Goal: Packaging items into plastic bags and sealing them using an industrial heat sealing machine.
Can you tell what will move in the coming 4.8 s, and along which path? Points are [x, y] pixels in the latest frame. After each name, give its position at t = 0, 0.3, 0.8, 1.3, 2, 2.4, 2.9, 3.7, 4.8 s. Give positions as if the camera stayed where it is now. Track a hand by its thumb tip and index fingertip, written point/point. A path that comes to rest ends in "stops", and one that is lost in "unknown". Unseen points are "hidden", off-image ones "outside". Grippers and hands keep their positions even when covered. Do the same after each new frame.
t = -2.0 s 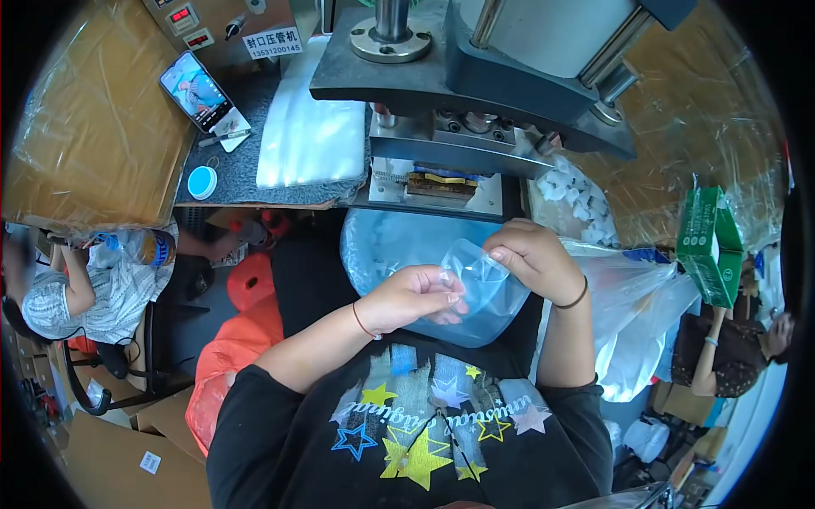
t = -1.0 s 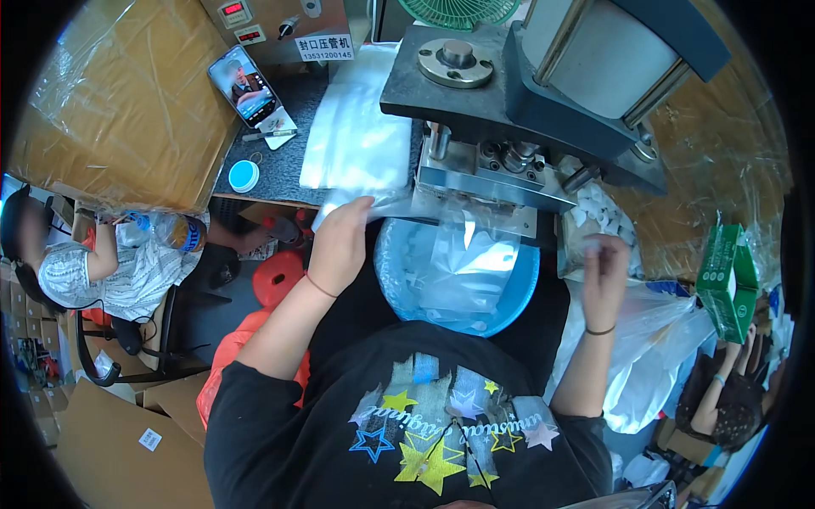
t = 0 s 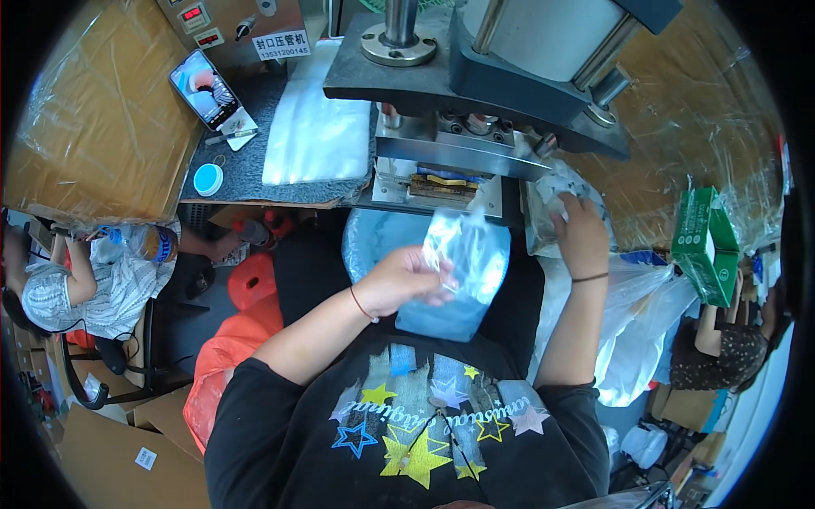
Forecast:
clear plastic pouch: [458, 274] [441, 251] [435, 251] hidden hidden hidden hidden hidden hidden
clear plastic pouch: hidden [318, 128] [360, 195] [463, 286] [437, 252] [437, 252] hidden hidden hidden
clear plastic pouch: hidden hidden hidden hidden [315, 125] [390, 211] [474, 282] [438, 246] hidden
clear plastic pouch: hidden hidden hidden hidden hidden hidden [319, 130] [313, 135] [456, 274]
white plastic spout: hidden hidden [520, 225] [483, 243] hidden hidden hidden hidden hidden
white plastic spout: hidden hidden hidden hidden hidden [507, 232] [493, 248] hidden hidden
left hand: [445, 277]/[452, 270] [425, 226]/[422, 216] [343, 214]/[341, 204] [442, 279]/[448, 284] [368, 181]/[352, 149] [358, 223]/[362, 225] [450, 281]/[458, 292] [347, 182]/[336, 154] [446, 267]/[452, 270]
right hand: [551, 218]/[554, 205] [559, 216]/[564, 203] [523, 232]/[527, 219] [486, 232]/[486, 230] [549, 210]/[548, 196] [509, 235]/[513, 227] [500, 238]/[499, 236] [560, 219]/[560, 204] [537, 214]/[539, 197]

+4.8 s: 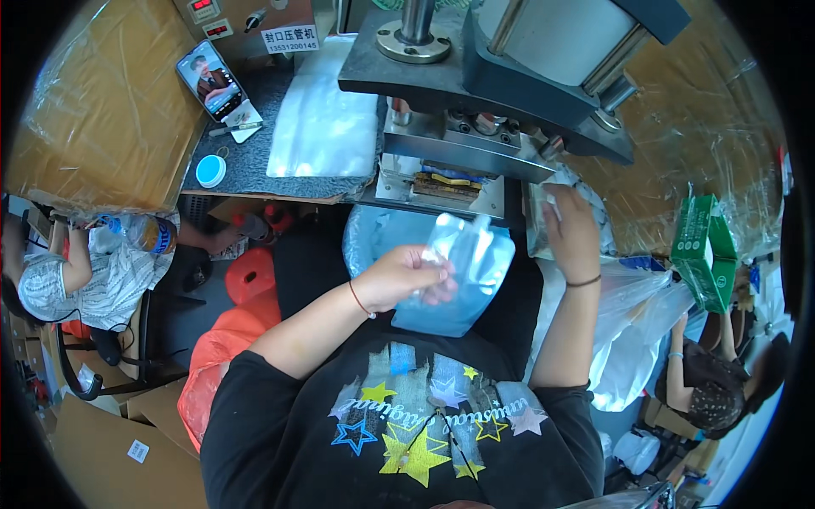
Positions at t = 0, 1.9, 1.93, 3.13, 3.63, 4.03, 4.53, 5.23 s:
clear plastic pouch: hidden [326, 126] [326, 126] [458, 240] [465, 277] [439, 250] [435, 243] hidden
clear plastic pouch: hidden hidden hidden hidden hidden [323, 124] [357, 183] [465, 285]
white plastic spout: hidden hidden hidden [473, 218] [486, 230] hidden hidden hidden
left hand: [447, 267]/[454, 270] [455, 278]/[463, 276] [451, 274]/[460, 270] [431, 253]/[435, 260] [455, 279]/[460, 282] [429, 217]/[428, 214] [340, 199]/[346, 195] [458, 286]/[464, 289]
right hand: [540, 217]/[542, 200] [547, 217]/[549, 201] [561, 211]/[565, 191] [485, 218]/[485, 215] [544, 210]/[547, 190] [551, 214]/[551, 202] [516, 230]/[511, 220] [519, 228]/[511, 212]

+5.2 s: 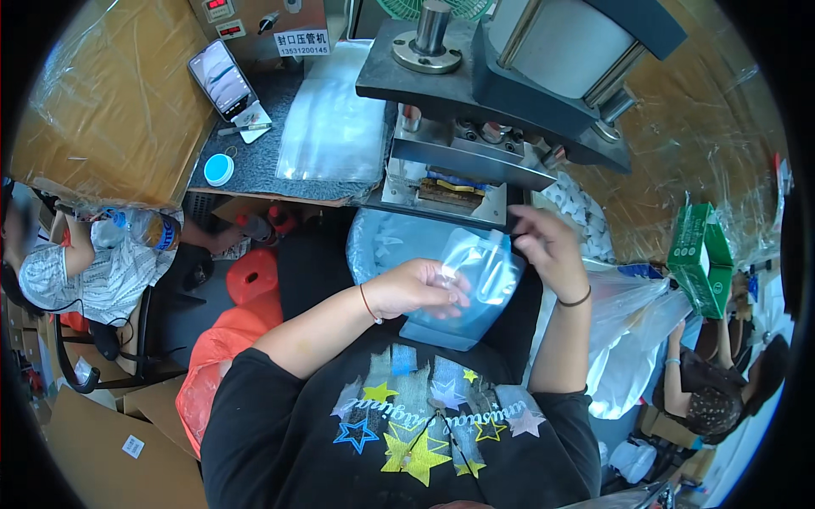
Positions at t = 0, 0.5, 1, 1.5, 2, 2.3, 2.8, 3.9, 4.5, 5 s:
clear plastic pouch: [469, 288] [443, 248] [443, 248] hidden hidden hidden hidden hidden hidden hidden
clear plastic pouch: hidden [333, 123] [420, 224] [468, 286] [440, 247] [440, 247] hidden hidden hidden hidden
clear plastic pouch: hidden hidden hidden hidden [333, 123] [345, 166] [433, 232] [453, 273] [441, 249] hidden
clear plastic pouch: hidden hidden hidden hidden hidden hidden hidden [339, 116] [328, 128] [437, 249]
white plastic spout: hidden [528, 252] [478, 242] [493, 241] hidden hidden hidden hidden hidden hidden
white plastic spout: hidden hidden hidden hidden hidden hidden hidden hidden [573, 222] [485, 235]
left hand: [460, 290]/[466, 293] [392, 188]/[366, 156] [382, 235]/[380, 235] [452, 294]/[460, 294] [413, 208]/[413, 195] [358, 206]/[361, 182] [405, 238]/[413, 239] [444, 282]/[451, 281] [353, 180]/[345, 144] [404, 245]/[407, 244]
right hand: [521, 234]/[513, 219] [518, 263]/[526, 237] [479, 244]/[477, 234] [505, 235]/[497, 233] [552, 221]/[559, 208] [571, 229]/[571, 214] [582, 218]/[587, 208] [573, 217]/[579, 203] [570, 223]/[579, 217] [486, 239]/[490, 237]

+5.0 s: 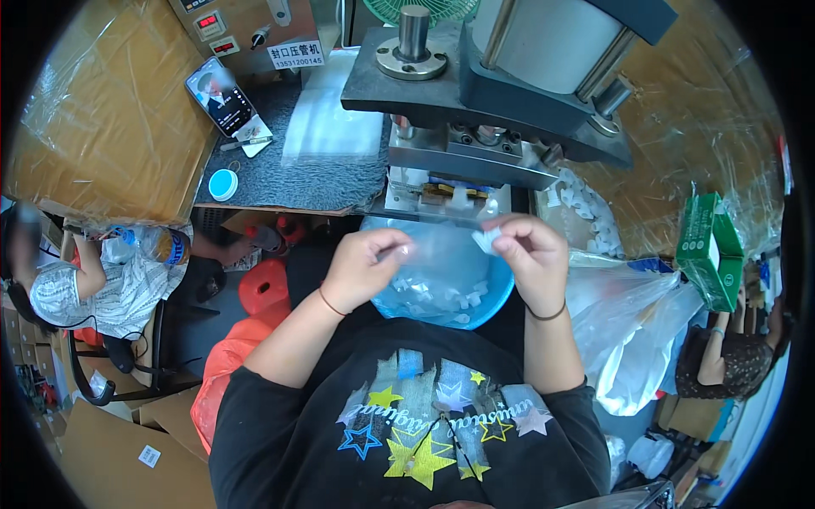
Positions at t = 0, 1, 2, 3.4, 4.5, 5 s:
clear plastic pouch: hidden [327, 114] [333, 211] [445, 252] hidden hidden
clear plastic pouch: hidden hidden hidden [325, 139] [461, 269] [448, 252]
left hand: [407, 252]/[410, 250] [428, 221]/[426, 214] [354, 234]/[357, 212] [442, 237]/[451, 229] [445, 275]/[452, 281] [444, 246]/[451, 237]
right hand: [487, 243]/[492, 240] [551, 212]/[552, 198] [556, 224]/[559, 213] [550, 207]/[555, 189] [493, 234]/[492, 230] [565, 212]/[569, 203]

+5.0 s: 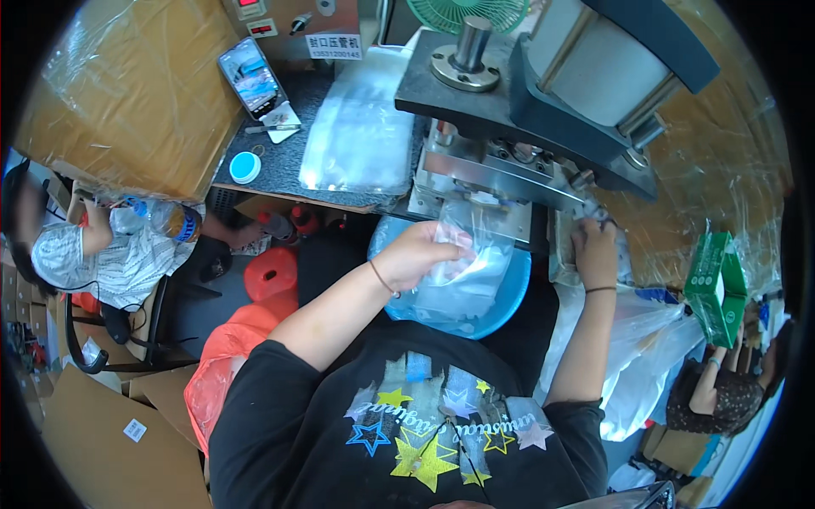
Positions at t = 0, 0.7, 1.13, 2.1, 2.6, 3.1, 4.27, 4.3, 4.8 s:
clear plastic pouch: [359, 137] [404, 203] [484, 273] [466, 265] hidden hidden hidden hidden hidden
clear plastic pouch: hidden hidden [366, 135] [357, 150] [489, 256] [498, 287] [466, 263] [466, 263] hidden
clear plastic pouch: hidden hidden hidden hidden hidden [356, 133] [358, 133] [358, 142] [474, 260]
white plastic spout: hidden [572, 256] [511, 249] hidden hidden hidden hidden hidden hidden
white plastic spout: hidden hidden hidden hidden [532, 244] [519, 255] hidden hidden hidden
left hand: [464, 254]/[471, 246] [375, 217]/[381, 216] [462, 284]/[465, 290] [384, 207]/[384, 175] [451, 271]/[450, 268] [479, 295]/[486, 301] [382, 184]/[368, 142] [381, 195]/[374, 158] [443, 268]/[445, 264]
right hand: [582, 235]/[586, 226] [563, 258]/[580, 246] [524, 248]/[523, 246] [587, 237]/[593, 225] [516, 249]/[523, 244] [526, 255]/[530, 258] [582, 242]/[585, 224] [586, 241]/[588, 225] [516, 249]/[521, 244]

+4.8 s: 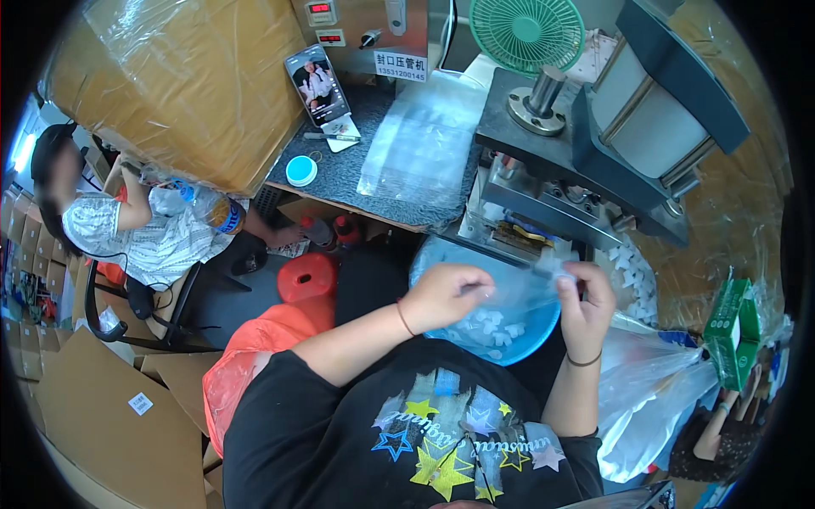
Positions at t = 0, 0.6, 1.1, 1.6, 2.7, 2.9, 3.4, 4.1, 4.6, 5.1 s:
clear plastic pouch: [516, 288] [515, 286] [501, 300] [501, 300] hidden hidden hidden hidden hidden hidden
clear plastic pouch: hidden hidden [416, 143] [476, 284] [513, 305] [498, 285] [509, 292] hidden hidden hidden
clear plastic pouch: hidden hidden hidden hidden hidden [418, 135] [415, 156] [519, 320] [502, 290] [508, 293]
white plastic spout: [559, 271] [535, 238] hidden hidden hidden hidden hidden hidden hidden hidden
white plastic spout: hidden hidden hidden [558, 290] [539, 254] hidden hidden hidden hidden hidden
white plastic spout: hidden hidden hidden hidden hidden hidden hidden [549, 298] [527, 234] hidden
left hand: [483, 292]/[485, 288] [507, 294]/[513, 291] [456, 211]/[441, 182] [454, 267]/[455, 265] [502, 310]/[510, 302] [496, 275]/[502, 268] [436, 214]/[440, 187] [502, 314]/[507, 320] [500, 281]/[511, 268] [435, 197]/[428, 161]
right hand: [554, 281]/[559, 277] [609, 272]/[613, 257] [613, 278]/[620, 266] [570, 287]/[570, 281] [617, 271]/[624, 256] [604, 271]/[610, 256] [622, 276]/[629, 269] [551, 293]/[557, 289] [603, 270]/[608, 257] [612, 270]/[615, 260]

